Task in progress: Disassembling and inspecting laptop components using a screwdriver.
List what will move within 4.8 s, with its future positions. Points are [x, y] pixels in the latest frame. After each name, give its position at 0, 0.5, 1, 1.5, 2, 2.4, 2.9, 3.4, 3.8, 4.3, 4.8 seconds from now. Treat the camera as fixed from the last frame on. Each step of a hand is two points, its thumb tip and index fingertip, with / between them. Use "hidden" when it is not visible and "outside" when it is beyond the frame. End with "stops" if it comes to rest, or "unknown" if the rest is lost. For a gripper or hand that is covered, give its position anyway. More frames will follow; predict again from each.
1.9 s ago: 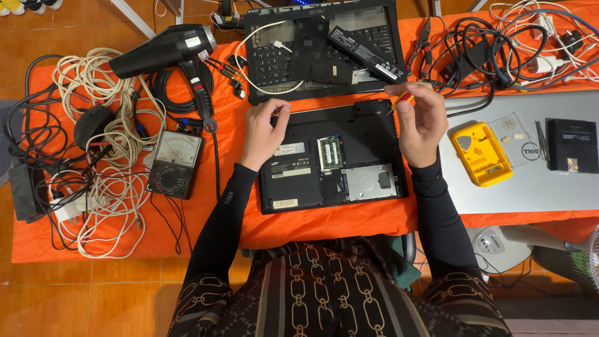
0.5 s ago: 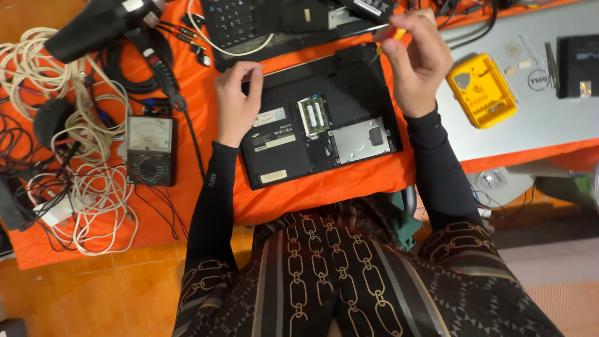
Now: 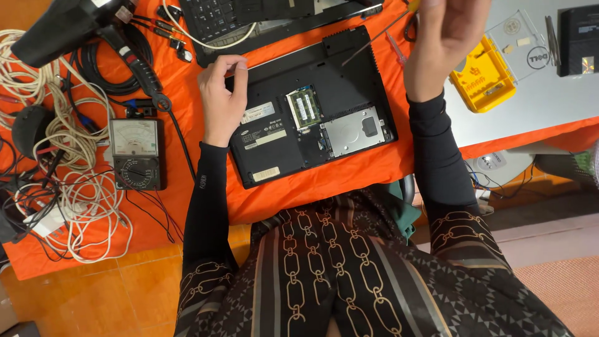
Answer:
long screwdriver with yellow and red handle: [404, 15] [544, 28] outside outside outside outside [591, 36] outside [566, 28] [562, 30] [540, 34]
left hand: [243, 65]/[244, 63] [246, 60]/[246, 58] [273, 148]/[251, 124] [274, 138]/[249, 119] [277, 134]/[253, 117] [278, 139]/[254, 119] [277, 149]/[253, 129] [278, 143]/[256, 125] [282, 137]/[259, 120] stops
right hand: outside outside outside outside outside outside outside/[598, 55] outside outside stops

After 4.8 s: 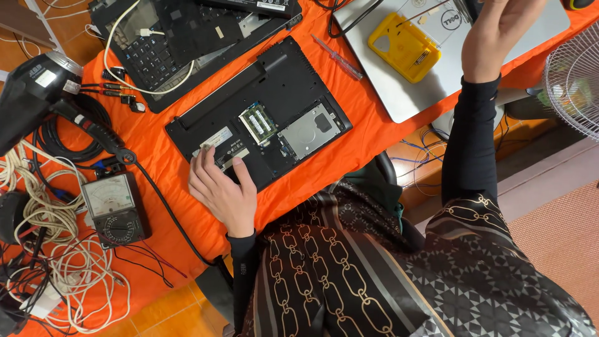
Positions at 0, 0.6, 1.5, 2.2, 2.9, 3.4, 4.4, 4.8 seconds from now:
long screwdriver with yellow and red handle: [442, 4] [449, 0] outside outside outside outside [436, 36] [371, 108]
left hand: [236, 158]/[211, 147] [236, 157]/[212, 147] [235, 161]/[210, 151] [234, 162]/[209, 151] [234, 160]/[210, 150] [236, 158]/[214, 149] [275, 175]/[226, 152] [279, 177]/[229, 150]
right hand: outside outside outside outside outside outside [476, 32]/[459, 35] [406, 103]/[404, 83]

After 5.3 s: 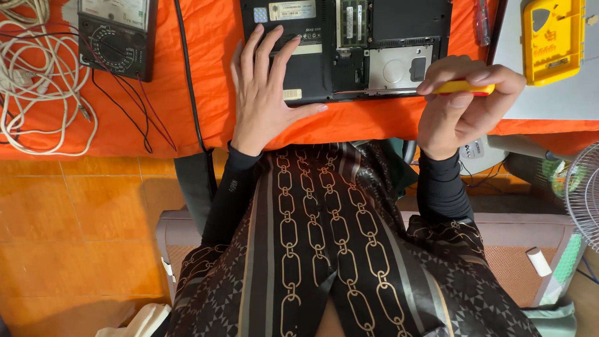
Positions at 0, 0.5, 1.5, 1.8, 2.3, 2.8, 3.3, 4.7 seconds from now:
long screwdriver with yellow and red handle: [434, 89] [419, 89] [425, 82] [424, 85] [417, 83] [415, 84] [416, 85] [374, 88]
left hand: [323, 107]/[295, 41] [321, 110]/[292, 45] [323, 103]/[291, 40] [323, 103]/[292, 39] [323, 101]/[292, 37] [322, 101]/[292, 36] [323, 100]/[292, 36] [318, 86]/[311, 44]
right hand: [464, 95]/[477, 80] [435, 94]/[449, 79] [452, 84]/[463, 72] [449, 87]/[459, 75] [440, 84]/[453, 69] [435, 83]/[448, 74] [436, 87]/[447, 74] [370, 83]/[379, 65]

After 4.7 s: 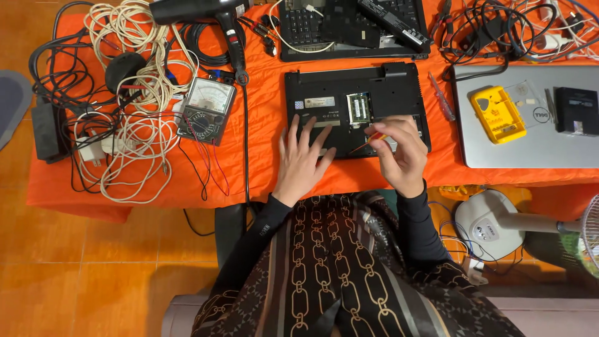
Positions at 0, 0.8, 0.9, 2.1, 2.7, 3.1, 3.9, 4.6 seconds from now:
long screwdriver with yellow and red handle: [373, 139] [377, 140] [376, 142] [379, 140] [379, 139] [380, 140] [381, 142] [387, 136]
right hand: [370, 137]/[374, 125] [385, 139]/[386, 124] [378, 140]/[385, 126] [381, 141]/[387, 127] [386, 139]/[389, 123] [381, 141]/[387, 125] [373, 142]/[385, 131] [396, 137]/[404, 123]

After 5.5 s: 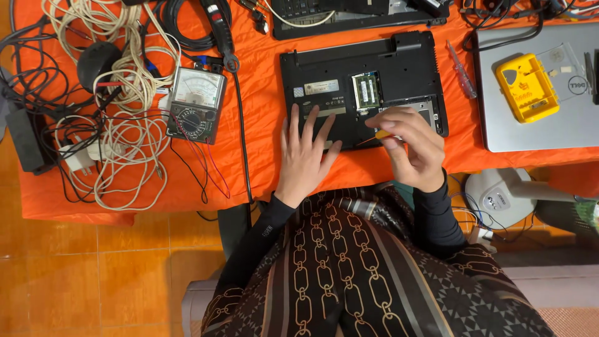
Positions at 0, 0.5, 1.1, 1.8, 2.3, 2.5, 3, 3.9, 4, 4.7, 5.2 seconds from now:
right hand: [379, 139]/[381, 125] [383, 140]/[385, 129] [378, 142]/[383, 133] [375, 146]/[390, 134] [388, 147]/[388, 137] [373, 147]/[380, 141] [373, 145]/[377, 132] [382, 146]/[380, 133] [379, 147]/[382, 132] [378, 144]/[383, 133] [391, 140]/[389, 128]

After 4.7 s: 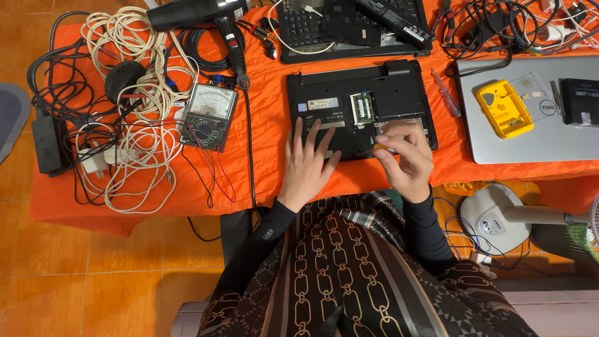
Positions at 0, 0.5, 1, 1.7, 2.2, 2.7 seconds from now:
long screwdriver with yellow and red handle: [376, 147] [377, 143] [376, 143] [377, 139] [376, 143] [443, 121]
left hand: [338, 156]/[330, 130] [337, 156]/[329, 131] [338, 156]/[329, 130] [337, 156]/[329, 130] [339, 155]/[330, 128] [312, 142]/[307, 119]
right hand: [374, 148]/[378, 138] [384, 143]/[382, 132] [374, 144]/[376, 135] [380, 137]/[381, 122] [368, 141]/[377, 130] [465, 117]/[484, 96]

